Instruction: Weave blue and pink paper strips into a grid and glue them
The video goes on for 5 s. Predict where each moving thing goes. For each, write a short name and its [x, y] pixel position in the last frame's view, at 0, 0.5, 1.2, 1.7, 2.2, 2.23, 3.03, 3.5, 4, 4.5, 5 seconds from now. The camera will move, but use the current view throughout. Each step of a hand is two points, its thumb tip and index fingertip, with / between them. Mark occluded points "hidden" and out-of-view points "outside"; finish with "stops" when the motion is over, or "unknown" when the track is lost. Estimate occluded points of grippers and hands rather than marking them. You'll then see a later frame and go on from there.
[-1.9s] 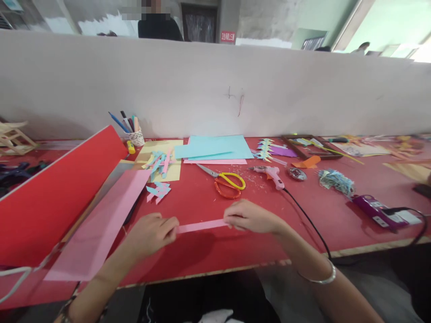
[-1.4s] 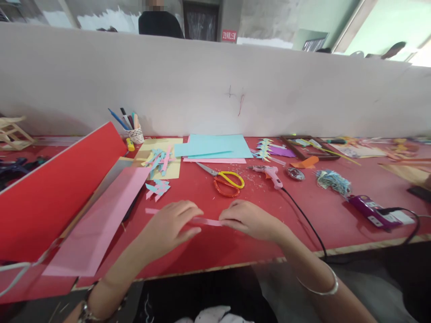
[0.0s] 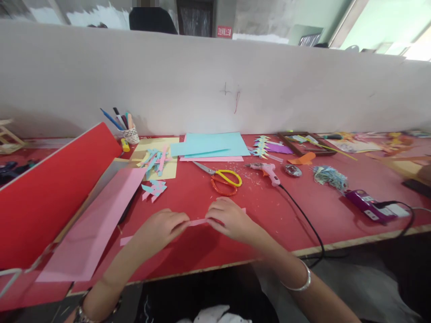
pink paper strip: [195, 223] [199, 221] [201, 219] [204, 228] [196, 217] [195, 217] [198, 224] [208, 202] [207, 200] [199, 189] [211, 218]
left hand: [184, 220]/[185, 230] [187, 217]/[186, 227] [197, 218]/[198, 214] [199, 226]/[190, 243] [179, 220]/[165, 237] [177, 219]/[163, 236] [186, 224]/[184, 235] [140, 214]/[134, 222] [197, 192]/[199, 178] [186, 168]/[194, 174] [226, 195]/[214, 204]
right hand: [207, 221]/[206, 223] [205, 220]/[214, 227] [218, 213]/[224, 223] [209, 226]/[213, 232] [249, 202]/[250, 210] [251, 200]/[252, 208] [202, 223]/[205, 228] [243, 202]/[251, 212] [214, 200]/[217, 210] [201, 193]/[204, 199] [213, 169]/[216, 172]

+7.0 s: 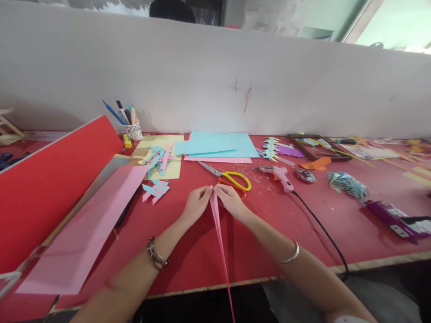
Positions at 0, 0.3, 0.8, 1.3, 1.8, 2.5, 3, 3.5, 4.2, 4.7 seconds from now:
pink paper strip: [221, 242] [216, 244] [216, 244] [214, 244] [215, 244] [214, 244] [212, 241] [213, 239] stops

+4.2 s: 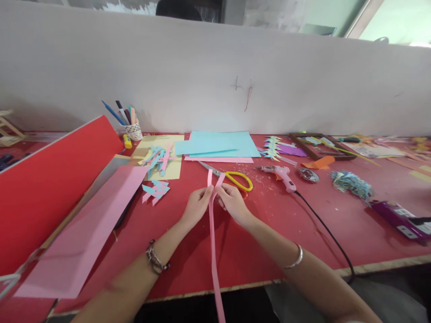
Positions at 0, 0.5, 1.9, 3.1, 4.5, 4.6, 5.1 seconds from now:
pink paper strip: [213, 240] [214, 239] [216, 227] [214, 217] [213, 207] [213, 205] [214, 196]

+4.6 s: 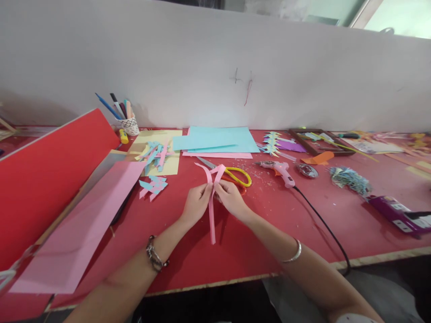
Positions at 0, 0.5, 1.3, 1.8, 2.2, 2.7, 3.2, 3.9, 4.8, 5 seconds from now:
pink paper strip: [211, 201] [212, 192] [215, 183] [219, 178] [221, 176] [218, 171] [222, 172] [224, 170] [227, 166] [227, 166]
left hand: [214, 184]/[211, 199] [216, 182]/[214, 200] [214, 184]/[211, 200] [216, 183]/[215, 200] [215, 181]/[214, 200] [214, 179]/[211, 201] [214, 183]/[210, 205] [212, 183]/[209, 201] [198, 184]/[196, 197] [192, 190]/[184, 172]
right hand: [213, 183]/[217, 194] [215, 180]/[219, 192] [212, 181]/[219, 194] [214, 180]/[219, 193] [215, 180]/[219, 192] [212, 184]/[217, 196] [213, 182]/[217, 195] [210, 182]/[215, 196] [219, 176]/[221, 185] [225, 172]/[232, 187]

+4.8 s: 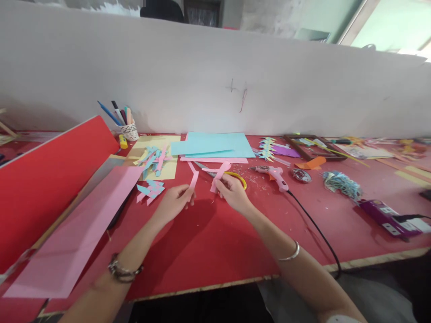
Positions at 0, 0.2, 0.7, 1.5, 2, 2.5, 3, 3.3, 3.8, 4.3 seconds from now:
pink paper strip: [222, 170] [221, 170] [224, 165] [203, 199] [217, 195] [210, 203] [205, 194] [207, 207] [211, 200] [211, 199]
narrow pink paper strip: [194, 176] [197, 187] stops
left hand: [194, 188]/[192, 201] [188, 194]/[181, 177] [219, 188]/[222, 194] [214, 194]/[212, 200] [212, 204]/[215, 196] [210, 202]/[211, 200] [204, 195]/[204, 189] [204, 200]/[206, 206] [209, 202]/[203, 205] [208, 202]/[204, 206]
right hand: [214, 181]/[216, 189] [220, 177]/[226, 191] [246, 163]/[240, 178] [216, 194]/[215, 181] [229, 182]/[231, 183] [213, 207]/[210, 206] [216, 198]/[218, 209] [213, 202]/[215, 209] [217, 197]/[220, 205] [215, 198]/[221, 207]

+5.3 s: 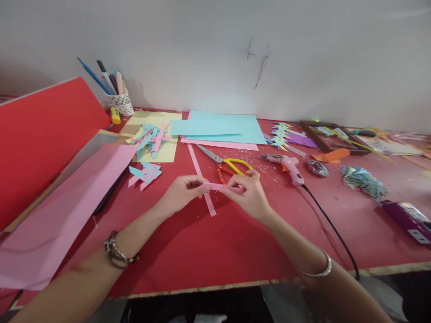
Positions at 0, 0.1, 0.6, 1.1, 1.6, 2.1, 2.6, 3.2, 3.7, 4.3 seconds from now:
pink paper strip: [218, 187] [218, 187] [218, 186] [216, 184] [217, 183] [214, 173] [218, 164] [215, 173] [219, 191] [181, 161]
left hand: [212, 186]/[209, 192] [213, 187]/[210, 192] [211, 185]/[211, 188] [209, 183]/[213, 186] [207, 180]/[209, 185] [193, 168]/[195, 172] [188, 164]/[190, 167] [186, 163]/[188, 162] [216, 193]/[210, 209] [177, 169]/[178, 159]
right hand: [217, 185]/[232, 195] [216, 185]/[230, 196] [220, 184]/[220, 190] [220, 182]/[221, 191] [221, 183]/[222, 190] [231, 176]/[232, 182] [246, 160]/[242, 171] [242, 171]/[249, 185] [227, 186]/[232, 200] [214, 207]/[201, 203]

